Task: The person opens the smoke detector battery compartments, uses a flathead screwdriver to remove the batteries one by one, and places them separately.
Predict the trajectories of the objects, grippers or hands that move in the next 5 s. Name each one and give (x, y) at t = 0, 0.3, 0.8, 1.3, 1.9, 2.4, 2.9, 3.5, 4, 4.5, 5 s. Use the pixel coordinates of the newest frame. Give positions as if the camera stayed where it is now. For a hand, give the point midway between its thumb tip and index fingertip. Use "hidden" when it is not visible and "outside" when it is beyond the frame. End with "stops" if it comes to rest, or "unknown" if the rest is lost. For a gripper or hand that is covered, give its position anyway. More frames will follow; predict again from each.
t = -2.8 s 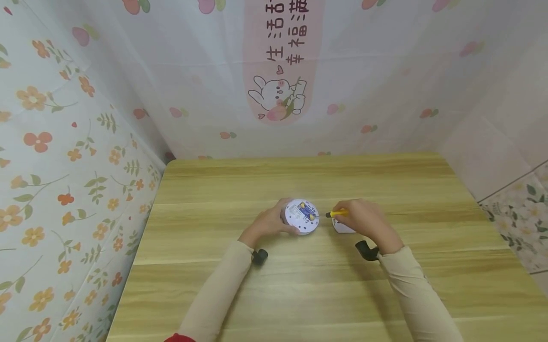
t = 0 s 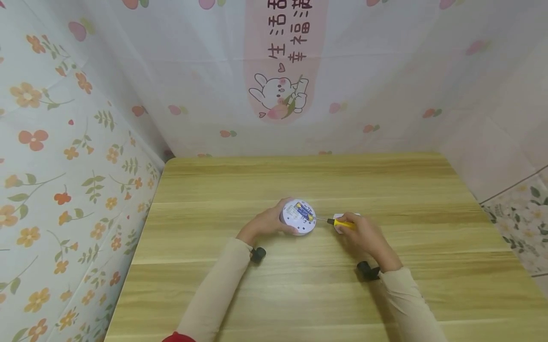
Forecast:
blue and yellow battery: (301, 210) (301, 210) (301, 210) (301, 210) (301, 210) (301, 210) (301, 210) (301, 210) (306, 198) (293, 186) (293, 186)

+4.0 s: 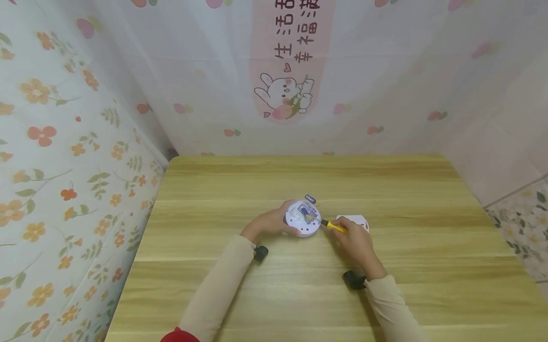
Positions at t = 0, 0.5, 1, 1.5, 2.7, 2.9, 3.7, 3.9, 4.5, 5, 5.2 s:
yellow-handled screwdriver: (331, 225) (336, 225) (339, 228) (342, 227) (352, 210) (352, 210) (348, 210) (347, 210) (354, 215) stops
blue and yellow battery: (310, 199) (297, 187) stops
right hand: (337, 228) (341, 226) (343, 227) (344, 226) (353, 210) (352, 209) (351, 209) (351, 210) (342, 203) (318, 211) (316, 214)

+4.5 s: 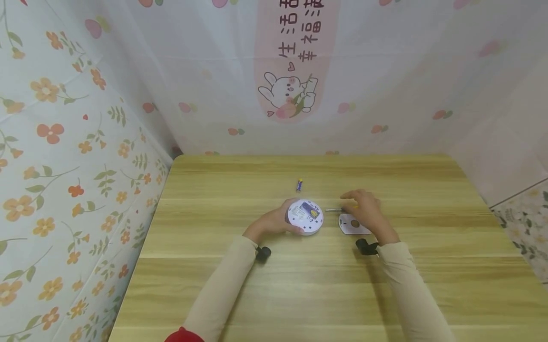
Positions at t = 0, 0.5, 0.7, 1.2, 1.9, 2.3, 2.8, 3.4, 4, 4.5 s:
blue and yellow battery: (310, 209) (310, 209) (310, 210) (309, 209) (308, 210) (311, 209) (326, 212) (342, 227) (343, 238) (343, 239)
right hand: (345, 202) (321, 210) (318, 214) (317, 216) (317, 215) (321, 213) (337, 215) (354, 230) (354, 240) (354, 240)

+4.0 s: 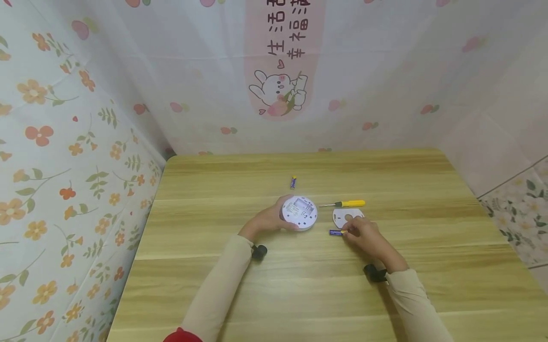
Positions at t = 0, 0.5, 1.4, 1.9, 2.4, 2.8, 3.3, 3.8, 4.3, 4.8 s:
right hand: (348, 234) (348, 234) (347, 234) (346, 232) (344, 218) (336, 203) (325, 186) (310, 180) (303, 184) (300, 184)

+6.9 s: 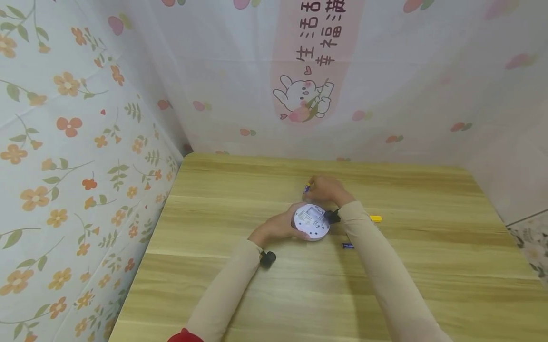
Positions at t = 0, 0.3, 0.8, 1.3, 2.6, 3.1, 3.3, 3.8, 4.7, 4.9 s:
blue and yellow battery: (307, 188) (308, 185) (313, 186) (323, 192) (357, 221) (363, 236) (364, 241) (364, 251) (361, 256) (360, 256)
right hand: (310, 190) (312, 186) (318, 187) (327, 193) (362, 222) (368, 240) (369, 243) (370, 253) (364, 260) (364, 260)

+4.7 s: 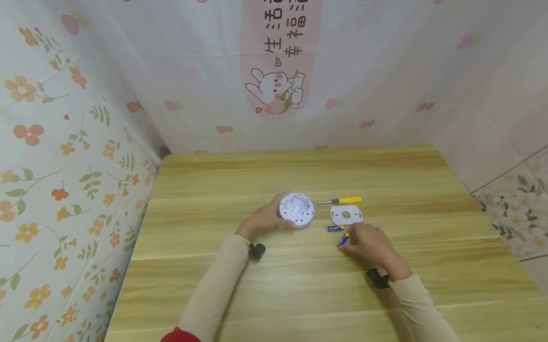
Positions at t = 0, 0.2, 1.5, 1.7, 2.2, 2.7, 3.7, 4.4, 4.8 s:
right hand: (347, 244) (347, 244) (349, 244) (348, 244) (353, 230) (355, 218) stops

